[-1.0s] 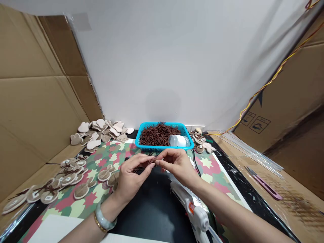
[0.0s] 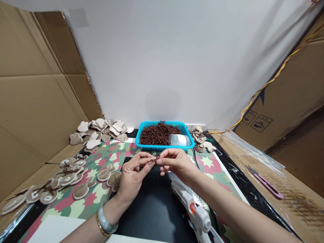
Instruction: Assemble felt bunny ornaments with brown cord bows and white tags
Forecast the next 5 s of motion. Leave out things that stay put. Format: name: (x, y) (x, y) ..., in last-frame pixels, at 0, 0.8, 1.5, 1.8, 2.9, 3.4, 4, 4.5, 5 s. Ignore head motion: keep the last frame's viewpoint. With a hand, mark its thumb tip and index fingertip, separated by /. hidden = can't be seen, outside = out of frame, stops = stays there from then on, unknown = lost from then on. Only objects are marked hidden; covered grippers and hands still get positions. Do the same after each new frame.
brown cord bow: (155, 161) (154, 161) (157, 160) (160, 163) (157, 162) (155, 162) (157, 168) (159, 164) (157, 163)
left hand: (153, 162)/(155, 160) (156, 162)/(157, 167) (155, 164)/(156, 167) (156, 165)/(158, 160) (155, 161)/(157, 162) (155, 161)/(154, 162) (157, 163)/(157, 167) (156, 162)/(156, 166) (157, 162)/(157, 162)
right hand: (157, 161)/(160, 161) (155, 166)/(156, 161) (156, 164)/(161, 161) (154, 171)/(161, 159) (154, 172)/(158, 159) (154, 170)/(158, 161) (155, 172)/(159, 166) (160, 163)/(161, 161) (157, 164)/(158, 165)

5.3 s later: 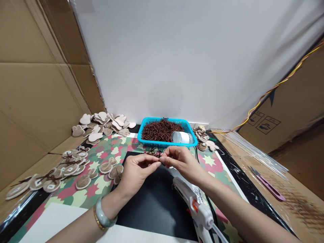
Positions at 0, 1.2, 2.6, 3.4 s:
brown cord bow: (159, 160) (159, 158) (148, 170) hidden
tan felt bunny: (116, 173) (116, 173) (116, 175) (145, 173)
left hand: (161, 163)/(161, 161) (161, 161)/(161, 162) (115, 169)/(120, 169) (149, 173)/(147, 167)
right hand: (159, 158)/(162, 163) (159, 156)/(164, 162) (209, 214)/(201, 203) (187, 209)/(185, 211)

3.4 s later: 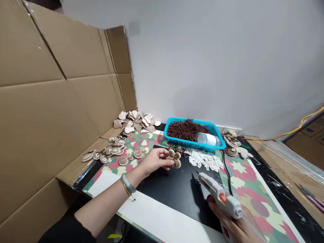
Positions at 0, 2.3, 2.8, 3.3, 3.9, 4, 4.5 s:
white hot glue gun: (222, 198) (214, 194) (216, 196) (219, 196) (221, 194) (224, 193) (221, 190)
tan felt bunny: (174, 159) (183, 155) stops
left hand: (176, 162)/(173, 157) (185, 158)/(183, 162) (184, 159)/(182, 162) (184, 158)/(183, 161) (184, 157)/(183, 159) (184, 157)/(183, 159) (185, 159)/(185, 159)
right hand: (210, 199)/(208, 202) (203, 195)/(202, 202) (204, 199)/(204, 201) (207, 197)/(206, 197) (206, 192)/(205, 207) (208, 191)/(204, 204) (205, 187)/(202, 198)

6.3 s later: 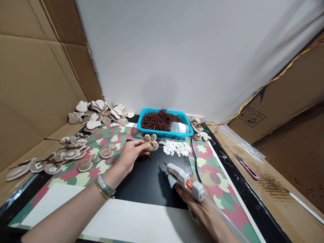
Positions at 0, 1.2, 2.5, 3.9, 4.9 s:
tan felt bunny: (151, 142) (146, 138) (147, 139) (148, 139) (151, 140)
small white tag: hidden hidden (167, 149) (169, 142) (156, 144)
left hand: (153, 144)/(152, 144) (147, 139)/(147, 139) (149, 139)/(148, 141) (149, 140)/(148, 141) (153, 142)/(153, 142)
right hand: (181, 187)/(181, 190) (173, 153)/(171, 156) (171, 148)/(169, 150) (172, 142)/(171, 142) (157, 143)/(160, 144)

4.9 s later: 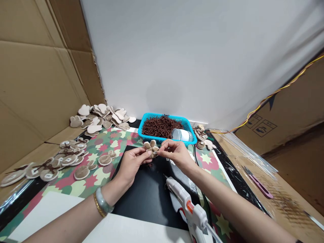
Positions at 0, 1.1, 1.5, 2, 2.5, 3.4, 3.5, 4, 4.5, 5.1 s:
brown cord bow: hidden hidden hidden (149, 163) (152, 157) (152, 149) (152, 149) (152, 149) (152, 149) (148, 147)
tan felt bunny: (151, 148) (151, 152) (151, 150) (142, 141) (145, 144) (150, 151) (150, 151) (150, 151) (151, 151) (147, 148)
small white tag: (156, 153) (155, 154) (154, 153) (145, 143) (147, 146) (153, 156) (153, 156) (153, 155) (152, 157) (149, 151)
left hand: (154, 151)/(153, 150) (158, 156)/(155, 152) (156, 155)/(156, 148) (148, 144)/(146, 139) (149, 146)/(148, 141) (154, 155)/(154, 150) (155, 155)/(154, 149) (156, 154)/(156, 147) (155, 151)/(156, 149) (147, 144)/(150, 144)
right hand: (157, 152)/(161, 153) (154, 157)/(160, 151) (154, 154)/(158, 151) (154, 162)/(153, 164) (159, 158)/(155, 160) (161, 149)/(157, 152) (161, 149)/(156, 152) (161, 150)/(156, 152) (159, 151)/(155, 152) (166, 149)/(168, 151)

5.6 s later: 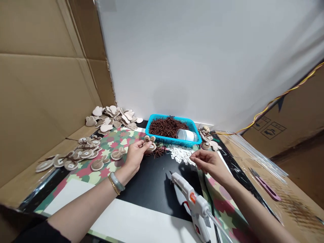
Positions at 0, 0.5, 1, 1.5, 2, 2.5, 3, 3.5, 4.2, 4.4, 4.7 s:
white hot glue gun: (193, 198) (193, 198) (193, 198) (194, 197) (197, 176) stops
brown cord bow: (150, 142) (136, 143) (122, 144) (107, 144) stops
tan felt bunny: (150, 144) (136, 144) (121, 145) (107, 146) stops
tan felt bunny: (117, 155) (117, 155) (132, 151) (157, 147) (162, 152) stops
small white tag: (151, 146) (136, 147) (121, 147) (106, 147) stops
left hand: (154, 142)/(153, 142) (112, 147)/(110, 139) (136, 153)/(133, 152) (160, 149)/(160, 145) (162, 154)/(162, 149) stops
right hand: (190, 157)/(192, 162) (190, 167)/(191, 171) (211, 192)/(202, 186) (187, 201)/(187, 202) (184, 178)/(181, 190) (183, 180)/(181, 194) (183, 180)/(182, 196) (183, 179)/(181, 194) (186, 176)/(181, 182) (185, 179)/(180, 186) (183, 181)/(178, 188)

